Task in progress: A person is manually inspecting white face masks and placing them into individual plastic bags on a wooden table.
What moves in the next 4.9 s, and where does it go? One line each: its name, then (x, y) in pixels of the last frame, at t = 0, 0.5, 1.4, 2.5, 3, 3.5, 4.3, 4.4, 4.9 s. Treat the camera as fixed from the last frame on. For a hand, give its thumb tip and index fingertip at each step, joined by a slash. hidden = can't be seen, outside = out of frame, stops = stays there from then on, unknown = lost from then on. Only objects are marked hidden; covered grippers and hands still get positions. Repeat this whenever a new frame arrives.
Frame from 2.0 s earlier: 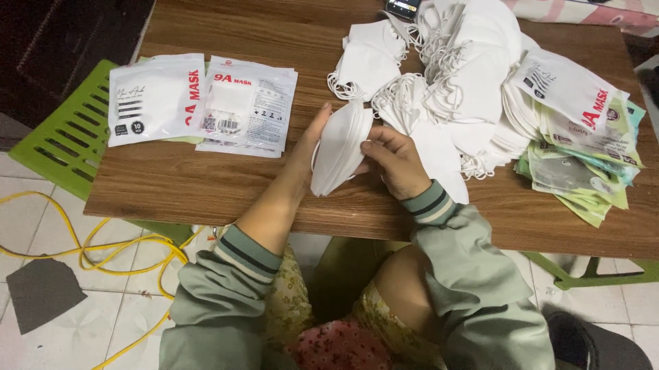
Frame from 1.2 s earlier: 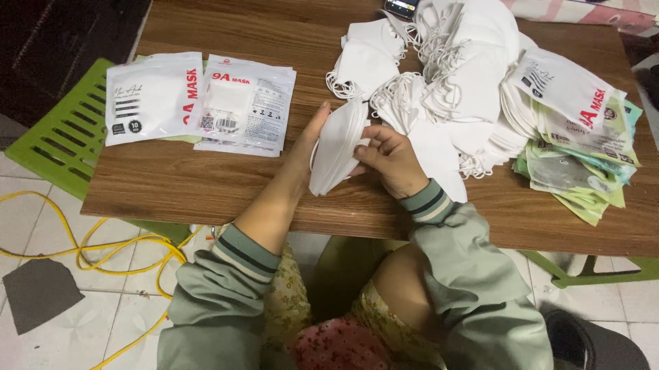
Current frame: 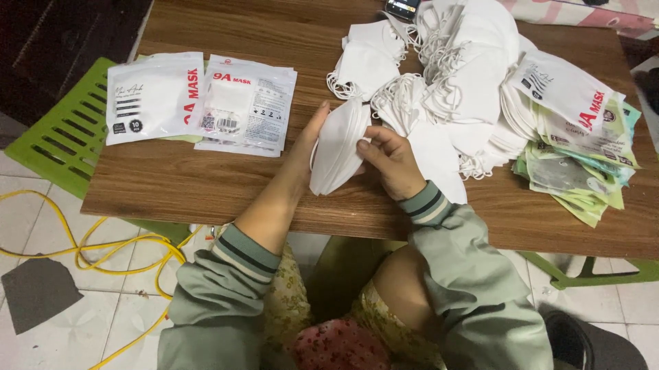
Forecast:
left hand: (332, 96)/(361, 114) (326, 102)/(348, 118) (335, 100)/(357, 116) (334, 98)/(347, 116) (335, 93)/(346, 112) (336, 97)/(346, 115) (337, 98)/(347, 118) (336, 101)/(348, 119) (339, 98)/(354, 119)

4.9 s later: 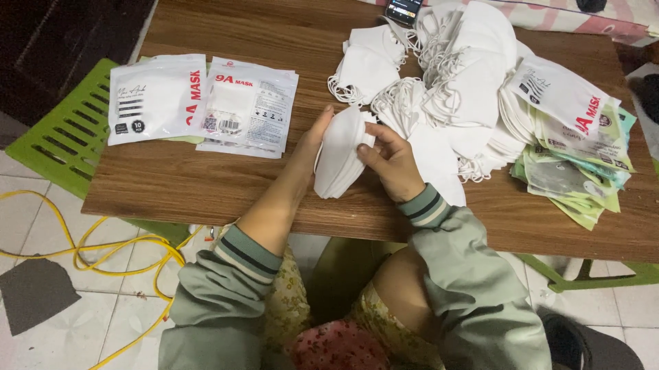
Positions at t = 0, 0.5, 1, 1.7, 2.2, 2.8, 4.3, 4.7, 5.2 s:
stack of white face masks: (341, 152) (345, 156) (357, 139) (348, 140) (349, 137) (356, 134) (294, 75) (277, 67) (326, 83)
white 9A MASK plastic bag: (558, 96) (558, 96) (558, 96) (558, 96) (558, 96) (558, 96) (521, 93) (373, 130) (335, 156)
left hand: (341, 100)/(355, 122) (340, 111)/(346, 130) (332, 102)/(305, 112) (342, 161)/(330, 131) (325, 160)/(329, 134) (344, 159)/(340, 138) (301, 106)/(294, 99) (289, 100)/(283, 97) (327, 113)/(322, 108)
right hand: (359, 147)/(360, 126) (373, 138)/(377, 106) (376, 132)/(390, 107) (358, 160)/(366, 144) (362, 151)/(367, 136) (368, 148)/(372, 132) (484, 80)/(468, 74) (325, 150)/(327, 149) (356, 131)/(357, 124)

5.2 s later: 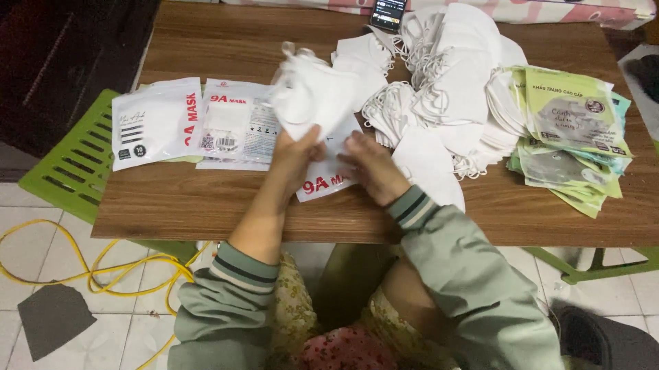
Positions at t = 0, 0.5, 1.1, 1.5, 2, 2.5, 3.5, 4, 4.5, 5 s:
stack of white face masks: (315, 95) (402, 117) (412, 118) (412, 118) (415, 124) (374, 202) (367, 182) (362, 182) (357, 157) hidden
white 9A MASK plastic bag: (329, 164) (328, 151) (321, 175) (317, 173) (316, 169) (321, 163) (328, 148) (333, 137) (337, 133) (345, 151)
left hand: (318, 124)/(314, 119) (343, 165)/(328, 147) (349, 179)/(340, 166) (345, 203)/(348, 182) (339, 177)/(340, 166) (345, 172)/(346, 162) (339, 159)/(339, 155) (346, 166)/(344, 162) (351, 175)/(351, 149) (382, 193)/(384, 169)
right hand: (347, 138)/(350, 131) (415, 109)/(423, 101) (429, 106)/(435, 101) (428, 107)/(433, 103) (431, 113)/(437, 104) (368, 187)/(354, 176) (363, 160)/(363, 149) (355, 162)/(367, 133) (361, 152)/(379, 138) (356, 160)/(358, 150)

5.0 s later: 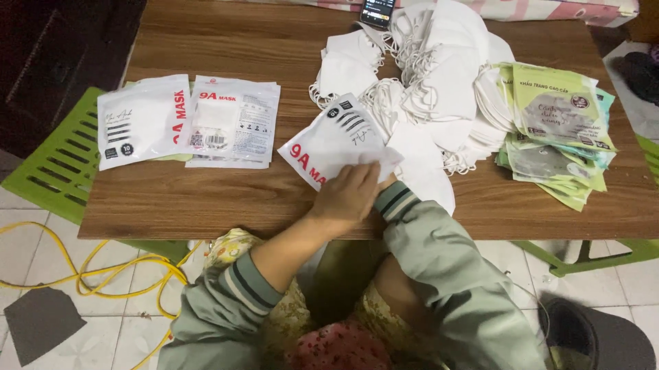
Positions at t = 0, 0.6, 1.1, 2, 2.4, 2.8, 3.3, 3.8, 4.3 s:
white 9A MASK plastic bag: (338, 146) (347, 196) (345, 152) (366, 112) (237, 69) (151, 123) stops
white face mask: (422, 162) (422, 162) (422, 162) (422, 162) (422, 162) (422, 162) (422, 162) (422, 162) (410, 150)
left hand: (376, 188)/(377, 164) (361, 165)/(355, 159) (308, 117)/(310, 127) (363, 142)/(357, 129) (228, 109)/(221, 87) (158, 152)/(172, 125) (259, 167)/(260, 116) (347, 188)/(348, 163) (343, 186)/(342, 163)
right hand: (350, 156)/(351, 145) (355, 165)/(354, 148) (396, 121)/(411, 97) (419, 103)/(412, 97) (403, 115)/(395, 111) (389, 125)/(386, 121) (424, 145)/(433, 132) (418, 164)/(435, 135) (412, 152)/(426, 130)

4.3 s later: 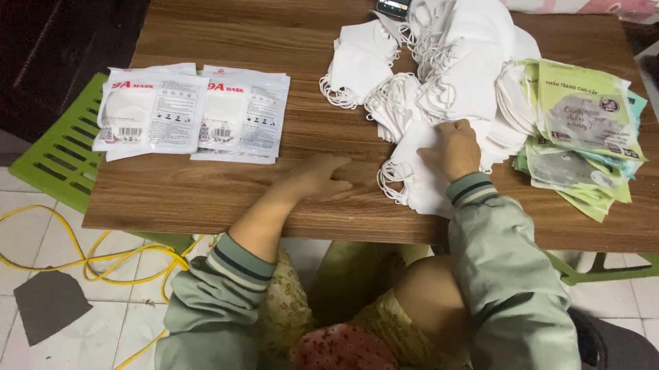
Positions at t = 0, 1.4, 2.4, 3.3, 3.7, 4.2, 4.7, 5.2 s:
white face mask: (421, 158) (340, 154) hidden hidden hidden hidden hidden hidden
white face mask: hidden (417, 160) (362, 167) (362, 170) (342, 143) stops
white face mask: hidden hidden hidden hidden (423, 187) (408, 176) (412, 173) (413, 167)
left hand: (349, 186)/(349, 162) (327, 127)/(335, 121) (341, 135)/(346, 129) (353, 145)/(358, 140) (332, 126)/(336, 119) stops
right hand: (422, 152)/(438, 130) (418, 155)/(430, 131) (372, 152)/(373, 143) (364, 148)/(370, 143) (418, 175)/(433, 165) (410, 177)/(416, 146) (420, 156)/(419, 146) (428, 149)/(425, 144)

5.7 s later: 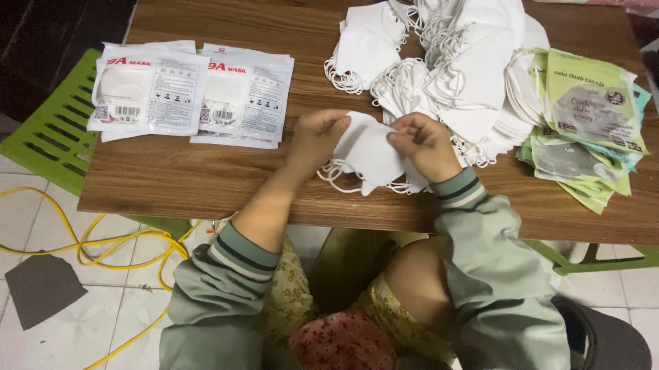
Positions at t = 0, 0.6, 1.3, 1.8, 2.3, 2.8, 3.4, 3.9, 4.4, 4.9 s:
white face mask: (369, 152) (365, 155) (367, 149) (358, 138) (356, 137) hidden hidden hidden hidden hidden
white face mask: hidden hidden hidden (414, 162) (414, 155) (371, 163) (369, 164) (353, 138) stops
left hand: (348, 119)/(352, 113) (356, 125)/(360, 122) (360, 131)/(364, 125) (341, 120)/(346, 115) (342, 120)/(345, 112) (356, 138)/(360, 128) (353, 129)/(363, 133) (340, 123)/(344, 114) (342, 125)/(348, 116) (344, 125)/(350, 116)
right hand: (388, 137)/(391, 126) (373, 135)/(377, 128) (371, 140)/(376, 131) (408, 159)/(418, 131) (421, 131)/(425, 125) (375, 145)/(380, 137) (371, 143)/(376, 136) (411, 143)/(414, 132) (411, 165)/(423, 141) (410, 166)/(420, 144)

